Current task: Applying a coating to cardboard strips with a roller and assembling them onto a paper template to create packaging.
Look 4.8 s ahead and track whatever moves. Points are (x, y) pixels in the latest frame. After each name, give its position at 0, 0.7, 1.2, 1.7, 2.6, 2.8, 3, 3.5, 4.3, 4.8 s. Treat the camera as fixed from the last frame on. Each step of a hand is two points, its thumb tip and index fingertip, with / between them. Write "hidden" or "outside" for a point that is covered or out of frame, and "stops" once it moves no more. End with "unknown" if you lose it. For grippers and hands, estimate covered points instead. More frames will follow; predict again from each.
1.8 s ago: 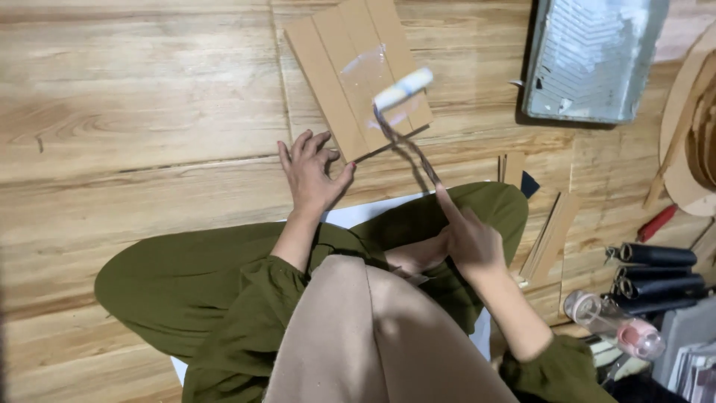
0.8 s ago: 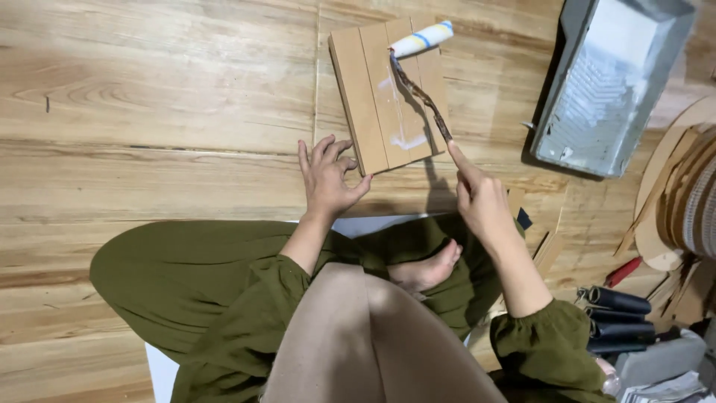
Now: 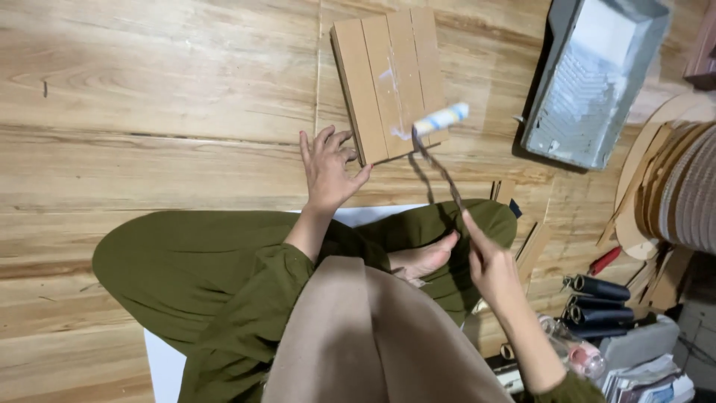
paint roller with blue handle: (447, 181) (391, 114) (372, 94) (381, 136) (403, 208) (411, 226) (425, 221) (436, 225) (551, 89) (555, 131)
left hand: (371, 169)/(357, 158) (373, 171)/(360, 161) (373, 170)/(361, 160) (371, 170)/(362, 159) (326, 153)/(334, 139) (322, 154)/(332, 139) (323, 153)/(333, 139) (325, 154)/(334, 140) (329, 153)/(337, 139) (337, 161)/(341, 125)
right hand: (475, 254)/(464, 217) (425, 184)/(410, 150) (411, 169)/(395, 132) (417, 204)/(402, 170) (432, 281)/(425, 242) (445, 302)/(435, 262) (461, 298)/(450, 256) (470, 297)/(457, 260) (530, 146)/(543, 120) (540, 168)/(551, 155)

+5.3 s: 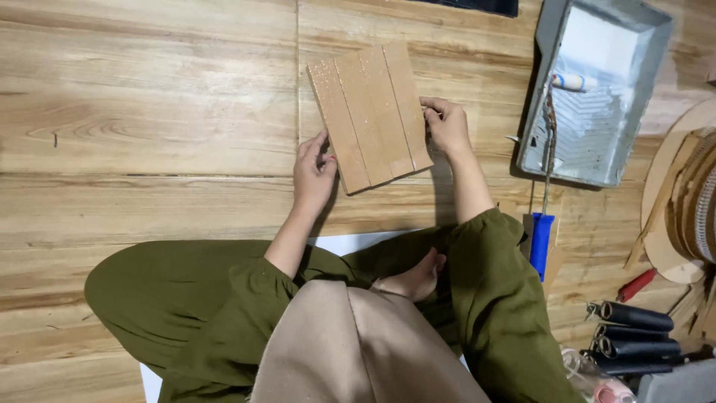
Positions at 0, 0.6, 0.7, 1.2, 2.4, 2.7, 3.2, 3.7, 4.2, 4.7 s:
paint roller with blue handle: (549, 174) (549, 174) (549, 174) (549, 174) (525, 163) (439, 211) (403, 112) (600, 163) (566, 166) (561, 184)
brown cardboard panel of four strips: (370, 116) (365, 110) (365, 111) (365, 115) (364, 116) (361, 116) (359, 118) (340, 90) (201, 64) (101, 75)
left hand: (330, 163)/(324, 130) (339, 158)/(327, 130) (339, 157)/(327, 130) (332, 152)/(324, 133) (322, 151)/(322, 143) (321, 152)/(320, 142) (319, 153)/(319, 142) (290, 131)/(292, 121) (151, 118)/(152, 108) (53, 127)/(50, 114)
right hand: (429, 112)/(422, 100) (431, 116)/(421, 105) (431, 117)/(421, 105) (427, 117)/(419, 109) (531, 226)/(533, 190) (477, 276)/(461, 244) (427, 175)/(419, 137) (582, 212)/(596, 195) (569, 180)/(590, 161) (495, 191)/(507, 164)

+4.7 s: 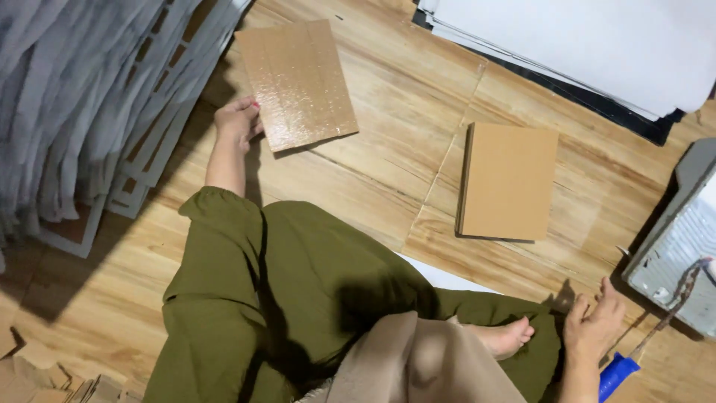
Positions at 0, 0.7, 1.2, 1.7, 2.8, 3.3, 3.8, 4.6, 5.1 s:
paint roller with blue handle: (666, 320) (669, 298) (695, 239) (557, 266) (528, 245) (496, 211) (486, 222) (483, 249) (487, 298)
brown cardboard panel of four strips: (298, 85) (278, 81) stops
left hand: (254, 109)/(255, 100) (433, 202)/(418, 158) (466, 233)/(459, 186) (458, 232)/(452, 186) (456, 233)/(452, 190) (456, 230)/(448, 211) (417, 188)/(414, 173) (403, 181)/(405, 168) (403, 181)/(406, 167)
right hand: (587, 299)/(609, 279) (643, 313)/(673, 301) (673, 271)/(688, 252) (573, 337)/(568, 294) (536, 305)/(532, 267) (507, 274)/(502, 239) (497, 276)/(494, 241) (497, 329)/(489, 288) (496, 367)/(492, 332)

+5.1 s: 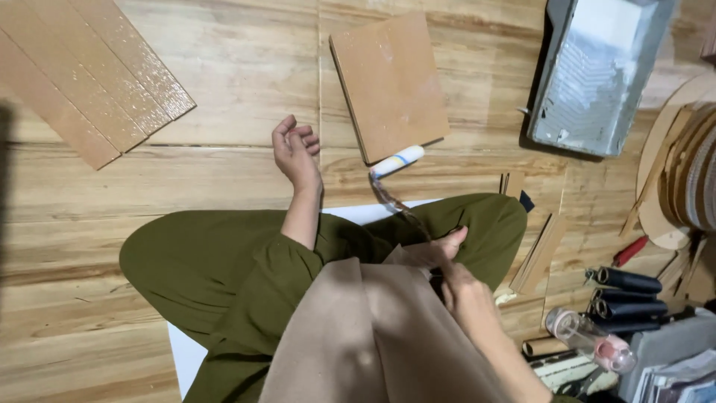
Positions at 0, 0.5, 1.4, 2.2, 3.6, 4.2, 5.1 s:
paint roller with blue handle: (416, 222) (433, 211) (457, 204) (400, 79) (432, 148) (428, 145) (552, 122)
plain brown cardboard sheet: (389, 87) (389, 87) (389, 87) (389, 87) (379, 78) (376, 78) outside
left hand: (295, 136)/(291, 120) (299, 134)/(297, 119) (300, 137)/(297, 122) (302, 137)/(300, 122) (384, 136)/(374, 126) (366, 128)/(341, 121) outside
right hand: (443, 281)/(431, 251) (466, 276)/(455, 236) (488, 263)/(473, 225) (432, 148)/(417, 109) (455, 208)/(444, 173) (451, 203)/(439, 170) (545, 189)/(555, 152)

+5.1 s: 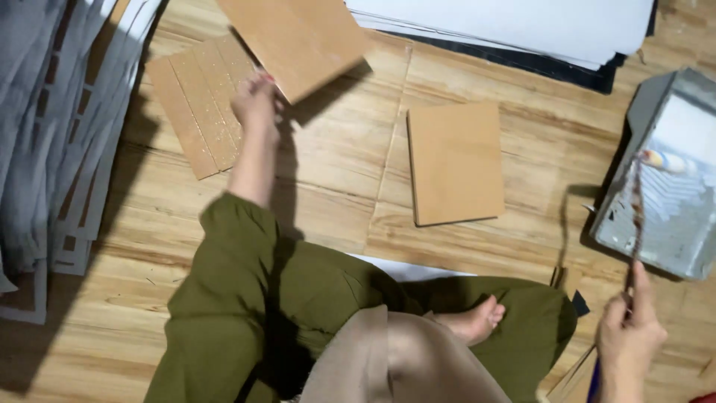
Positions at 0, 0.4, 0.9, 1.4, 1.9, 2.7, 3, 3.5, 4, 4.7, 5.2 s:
paint roller with blue handle: (638, 233) (680, 250) (682, 185) (661, 236) (565, 263) (516, 276) (481, 187) (496, 243) (484, 265) (467, 234) (436, 172)
plain brown cardboard sheet: (295, 34) outside (275, 17) stops
left hand: (270, 84)/(271, 73) (213, 24)/(222, 22) (309, 88)/(305, 71) (351, 164)/(348, 147) (419, 231)/(411, 215) (415, 232)/(407, 222) (412, 231)/(405, 221) (414, 231)/(407, 226) (414, 232)/(409, 231) stops
right hand: (624, 303)/(639, 265) (669, 294)/(689, 273) (682, 224)/(686, 197) (660, 278)/(662, 254) (592, 329)/(581, 285) (536, 334)/(532, 292) (502, 243)/(491, 212) (532, 303)/(510, 260) (511, 332)/(502, 283) (492, 286)/(479, 252) (456, 224)/(446, 195)

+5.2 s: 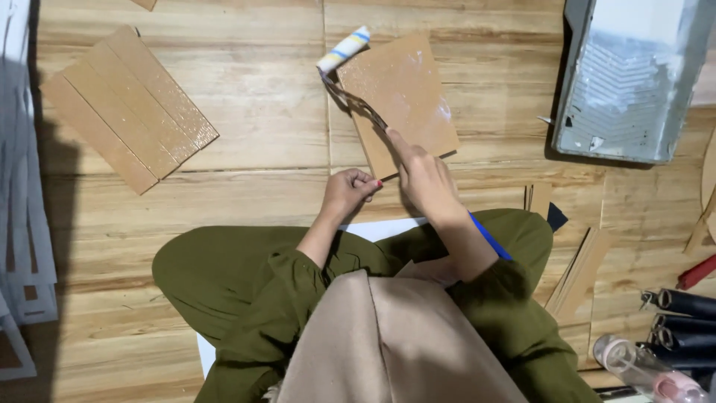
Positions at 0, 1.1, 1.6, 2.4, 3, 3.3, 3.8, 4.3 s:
paint roller with blue handle: (371, 114) (439, 153) (440, 146) (458, 177) (423, 195) (413, 202) (407, 212) (428, 208)
left hand: (378, 186)/(374, 185) (378, 186)/(371, 184) (377, 187)/(371, 184) (375, 183)/(370, 179) (326, 159)/(329, 151) (309, 155)/(312, 146) stops
right hand: (406, 164)/(390, 136) (470, 209)/(451, 174) (467, 194)/(450, 160) (486, 238)/(474, 202) (464, 257)/(443, 221) (456, 255)/(430, 223) (448, 274)/(430, 241) (464, 267)/(450, 233)

